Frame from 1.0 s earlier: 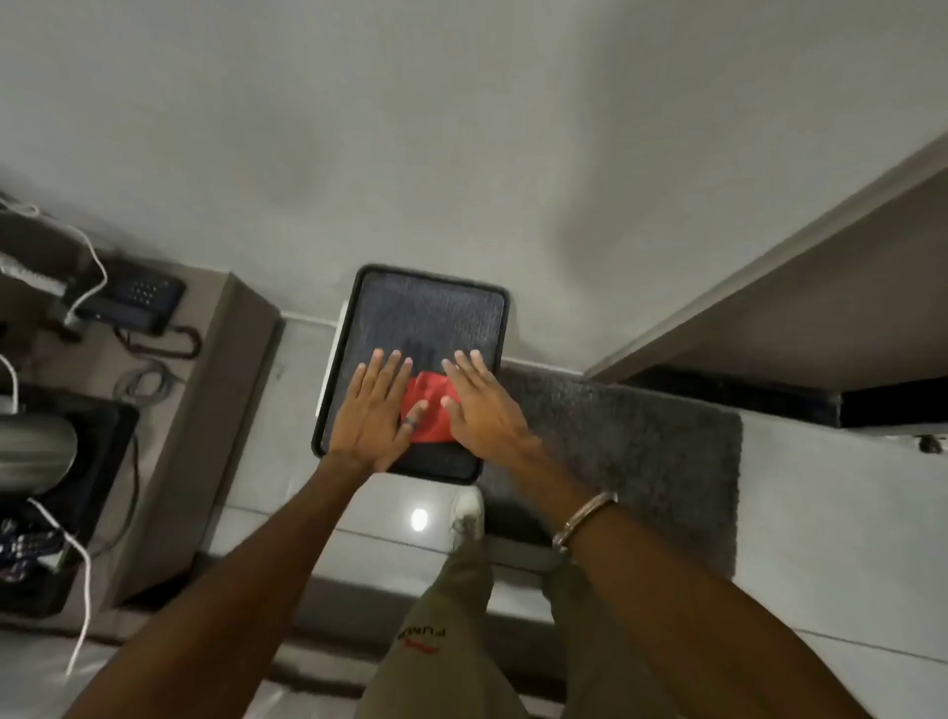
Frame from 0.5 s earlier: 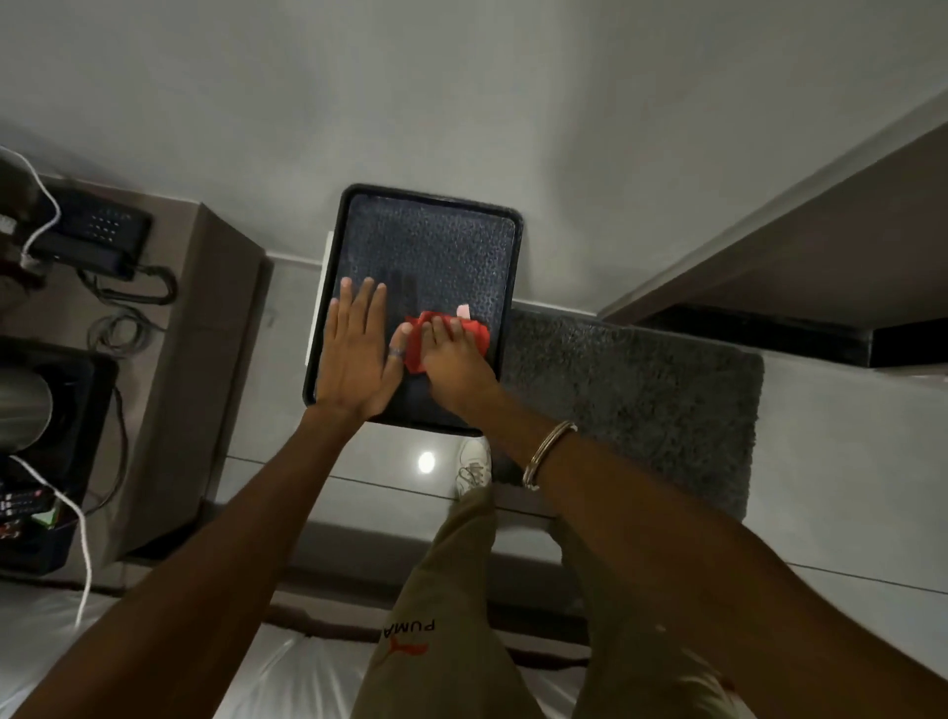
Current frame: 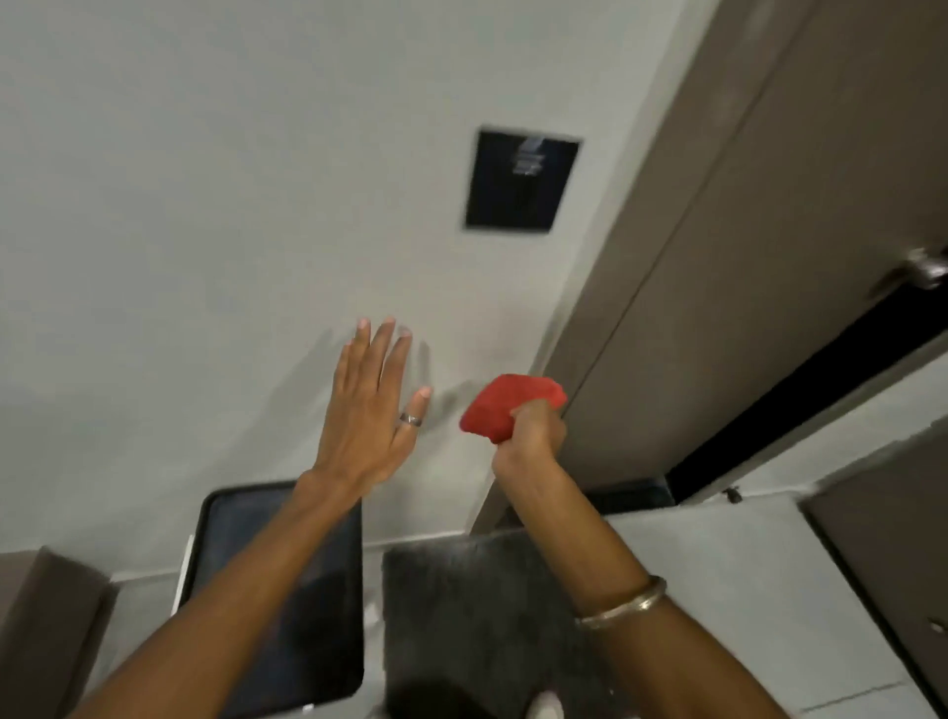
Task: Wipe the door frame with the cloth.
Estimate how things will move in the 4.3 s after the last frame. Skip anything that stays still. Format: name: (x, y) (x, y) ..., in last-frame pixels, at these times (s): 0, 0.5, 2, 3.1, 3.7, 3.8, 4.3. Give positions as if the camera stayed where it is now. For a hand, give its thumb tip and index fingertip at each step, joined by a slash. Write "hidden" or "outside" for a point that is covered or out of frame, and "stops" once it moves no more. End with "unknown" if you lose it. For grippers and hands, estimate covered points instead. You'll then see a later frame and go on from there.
red cloth: (510, 405) (728, 125) outside outside outside outside outside
left hand: (422, 389)/(401, 334) (631, 121)/(631, 10) outside outside outside outside outside
right hand: (515, 423)/(512, 393) (643, 210)/(712, 131) (685, 59)/outside outside outside outside outside

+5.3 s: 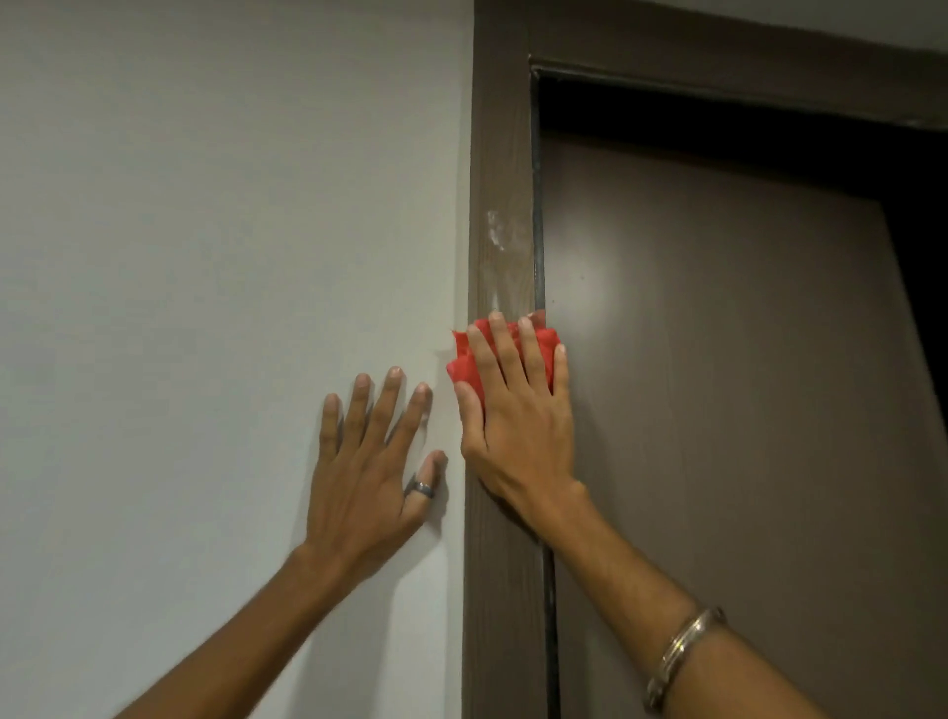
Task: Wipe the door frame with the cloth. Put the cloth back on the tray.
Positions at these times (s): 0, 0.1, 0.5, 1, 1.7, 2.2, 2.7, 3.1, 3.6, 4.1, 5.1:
red cloth: (504, 356) (508, 373) (508, 318) (506, 274) (503, 210) (503, 127) (506, 102) (506, 198) (511, 480) outside hidden
left hand: (436, 458)/(414, 388) (436, 454)/(414, 383) (440, 392)/(420, 324) (442, 297)/(427, 235) (435, 272)/(414, 210) (429, 243)/(409, 185) (427, 246)/(405, 189) (418, 335)/(390, 273) (409, 579)/(383, 500) outside unknown
right hand: (467, 391)/(486, 328) (466, 399)/(491, 337) (467, 345)/(485, 287) (470, 282)/(484, 231) (468, 230)/(478, 187) (471, 139)/(482, 103) (469, 117)/(482, 82) (461, 212)/(487, 169) (454, 521)/(493, 453) outside unknown

